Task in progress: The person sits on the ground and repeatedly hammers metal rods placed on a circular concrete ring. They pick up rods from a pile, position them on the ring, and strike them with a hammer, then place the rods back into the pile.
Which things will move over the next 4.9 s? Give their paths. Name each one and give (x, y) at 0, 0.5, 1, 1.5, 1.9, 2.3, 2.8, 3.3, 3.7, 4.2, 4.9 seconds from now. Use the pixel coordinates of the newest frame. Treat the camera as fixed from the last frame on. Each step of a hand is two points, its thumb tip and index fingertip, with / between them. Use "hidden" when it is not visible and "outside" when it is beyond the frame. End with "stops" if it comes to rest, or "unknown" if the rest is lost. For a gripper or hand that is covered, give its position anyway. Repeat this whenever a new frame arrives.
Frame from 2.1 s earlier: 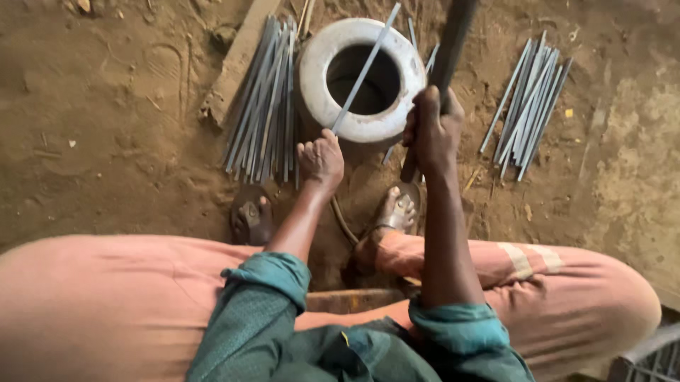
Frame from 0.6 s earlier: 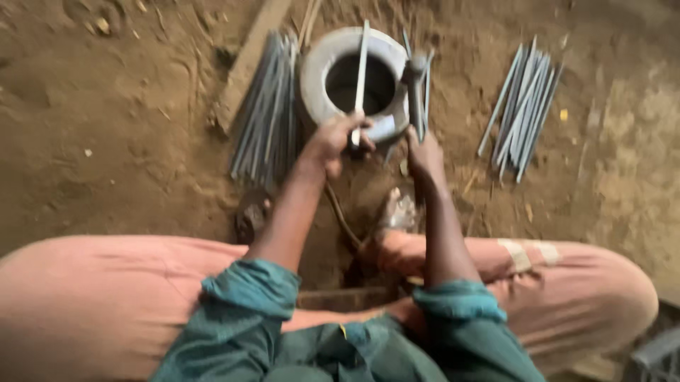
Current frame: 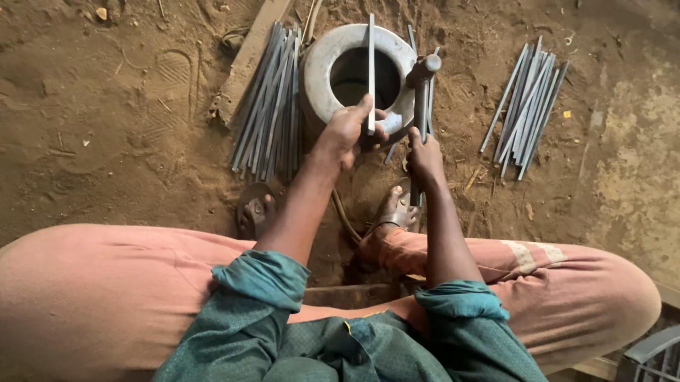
steel-handled hammer: (421, 115) (423, 115) (472, 49) (468, 62) (407, 78) (425, 104) (412, 114) (412, 117) (413, 116) (424, 77) (426, 111)
square metal rod: (372, 74) (361, 85) (363, 83) (362, 91) (355, 82) (359, 92) (370, 92) (388, 78) (370, 87) (367, 83) (373, 87)
left hand: (367, 95)/(383, 116) (353, 153)/(347, 158) (350, 150)/(347, 156) (342, 159)/(339, 160) (340, 157)/(333, 158) (359, 124)/(367, 136) (366, 112)/(378, 127) (387, 94)/(406, 103) (366, 139)/(359, 148) (351, 151)/(350, 152) (375, 117)/(385, 129)
right hand: (413, 128)/(413, 143) (417, 125)/(409, 141) (455, 60)/(441, 66) (456, 71)/(443, 91) (403, 97)/(405, 113) (412, 122)/(414, 134) (405, 127)/(406, 142) (405, 134)/(401, 140) (408, 123)/(401, 139) (410, 98)/(406, 112) (419, 130)/(419, 149)

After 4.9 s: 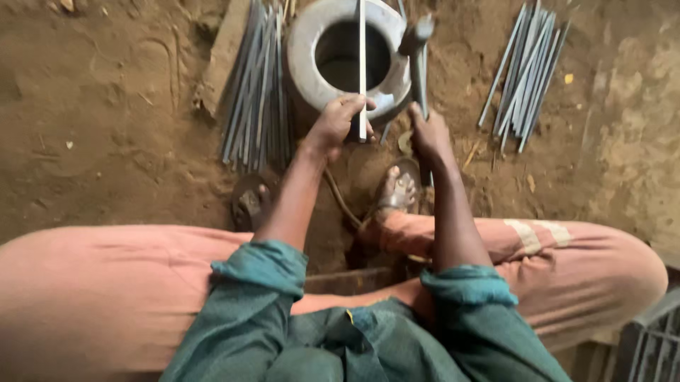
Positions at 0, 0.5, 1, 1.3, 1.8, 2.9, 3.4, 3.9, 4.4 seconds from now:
steel-handled hammer: (420, 87) (401, 97) (402, 96) (401, 96) (401, 92) (401, 95) (400, 95) (404, 93) (535, 61)
square metal rod: (362, 66) (378, 66) (376, 65) (368, 67) (370, 60) (375, 61) (376, 60) (353, 83) (386, 99)
left hand: (366, 98)/(378, 110) (383, 80)/(392, 96) (365, 60)/(388, 95) (376, 85)/(383, 100) (370, 78)/(385, 80) (374, 69)/(388, 92) (372, 69)/(389, 90) (363, 128)/(350, 144) (386, 106)/(374, 85)
right hand: (413, 108)/(414, 128) (396, 115)/(398, 129) (398, 113)/(394, 127) (397, 111)/(394, 128) (400, 113)/(394, 127) (396, 111)/(392, 129) (397, 112)/(394, 128) (403, 106)/(394, 125) (535, 71)/(502, 88)

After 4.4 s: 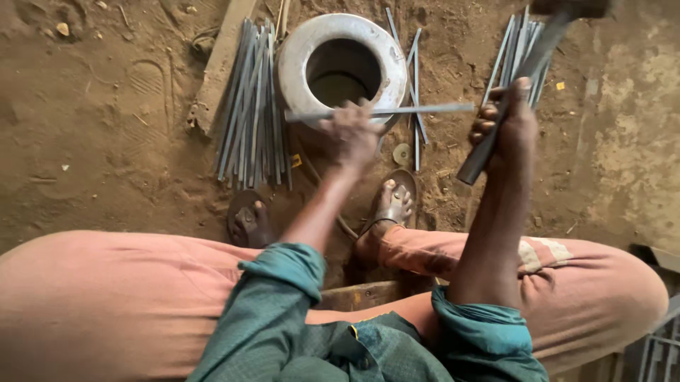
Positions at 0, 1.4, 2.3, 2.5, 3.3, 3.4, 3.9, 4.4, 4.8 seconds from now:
steel-handled hammer: (526, 72) (462, 78) (412, 107) (412, 106) (418, 77) (430, 69) (447, 63) (419, 79) (410, 97)
square metal rod: (380, 111) (348, 98) (362, 89) (361, 86) (348, 91) (349, 86) (350, 93) (351, 90) (363, 94)
left hand: (380, 119)/(368, 98) (342, 113)/(324, 77) (378, 113)/(384, 123) (359, 104)/(373, 122) (356, 150)/(352, 161) (356, 150)/(353, 162) (352, 143)/(358, 162) (353, 138)/(359, 157) (373, 124)/(382, 133)
right hand: (526, 81)/(494, 99) (458, 92)/(442, 109) (407, 111)/(392, 124) (408, 109)/(392, 123) (404, 93)/(402, 96) (409, 87)/(411, 84) (423, 84)/(427, 65) (408, 88)/(407, 93) (403, 115)/(406, 122)

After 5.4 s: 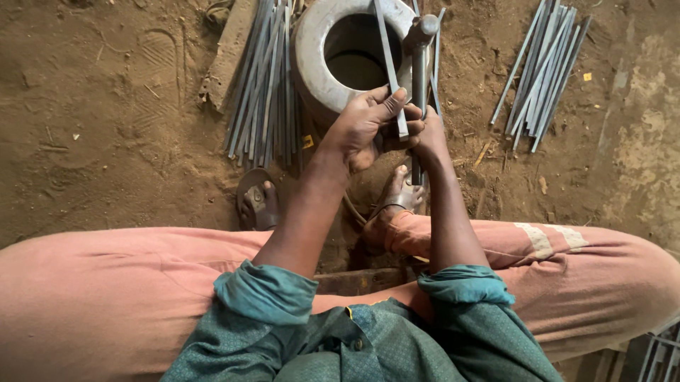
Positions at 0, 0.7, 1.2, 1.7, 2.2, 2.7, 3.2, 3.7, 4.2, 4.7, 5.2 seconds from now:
steel-handled hammer: (419, 83) (418, 84) (418, 74) (419, 76) (422, 72) (421, 73) (416, 83) (449, 60) (431, 56) (420, 81) (417, 85)
square metal rod: (390, 66) (392, 62) (397, 47) (402, 48) (407, 51) (408, 54) (388, 76) (362, 67) (358, 60) (376, 73) (398, 67)
left hand: (399, 89)/(409, 99) (368, 69)/(403, 88) (393, 64)/(412, 68) (397, 57)/(417, 76) (401, 66)/(419, 76) (404, 63)/(421, 78) (402, 110)/(404, 108) (333, 135)/(330, 119) (330, 132)/(329, 112) (377, 112)/(381, 113) (403, 81)/(413, 91)
right hand: (406, 109)/(404, 113) (413, 111)/(404, 110) (408, 106)/(400, 118) (410, 106)/(405, 115) (408, 105)/(400, 114) (408, 106)/(401, 109) (407, 105)/(406, 117) (442, 67)/(428, 79) (416, 76)/(416, 82) (414, 101)/(416, 112) (407, 111)/(402, 115)

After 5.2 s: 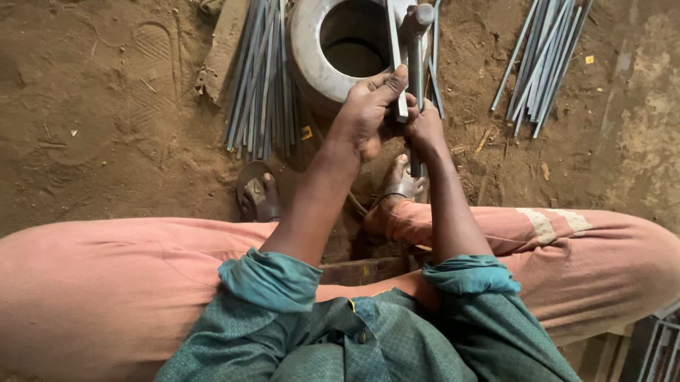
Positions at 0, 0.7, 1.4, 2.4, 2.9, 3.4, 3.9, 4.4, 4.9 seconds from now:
square metal rod: (395, 53) (372, 70) (365, 53) (360, 55) (377, 46) (387, 42) (384, 42) (383, 41) (386, 48)
left hand: (400, 67)/(411, 77) (372, 113)/(359, 112) (363, 107)/(354, 120) (366, 98)/(369, 110) (376, 73)/(392, 86) (383, 57)/(405, 74) (381, 61)/(402, 69) (377, 60)/(401, 59) (385, 70)/(401, 76)
right hand: (406, 99)/(401, 104) (405, 95)/(408, 110) (420, 78)/(406, 102) (417, 92)/(419, 104) (407, 98)/(406, 110) (408, 104)/(404, 112) (412, 102)/(403, 112) (407, 101)/(403, 113) (405, 104)/(397, 112)

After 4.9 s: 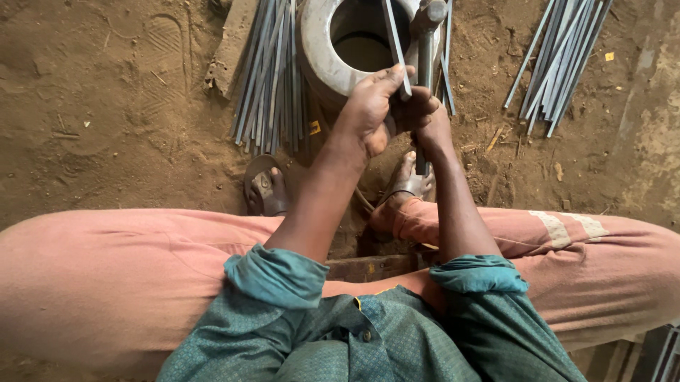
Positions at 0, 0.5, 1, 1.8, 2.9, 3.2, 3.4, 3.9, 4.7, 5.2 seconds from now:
steel-handled hammer: (425, 70) (448, 76) (550, 56) (489, 49) (438, 65) (466, 8) (411, 33) (445, 56) (454, 17) (450, 30)
square metal rod: (396, 42) (360, 55) (382, 68) (357, 51) (360, 53) (362, 54) (361, 55) (362, 67) (365, 57) (365, 59)
left hand: (396, 65)/(412, 72) (354, 119)/(353, 130) (359, 77)/(358, 40) (308, 109)/(303, 98) (351, 126)/(343, 104) (347, 140)/(339, 110) (346, 137)/(339, 108) (363, 108)/(367, 108) (348, 142)/(339, 110) (345, 135)/(339, 108)
right hand: (415, 100)/(407, 108) (454, 73)/(428, 90) (560, 57)/(522, 71) (498, 46)/(469, 64) (428, 71)/(418, 86) (454, 24)/(442, 26) (407, 37)/(410, 48) (434, 75)/(434, 86) (445, 30)/(434, 34) (436, 48)/(434, 60)

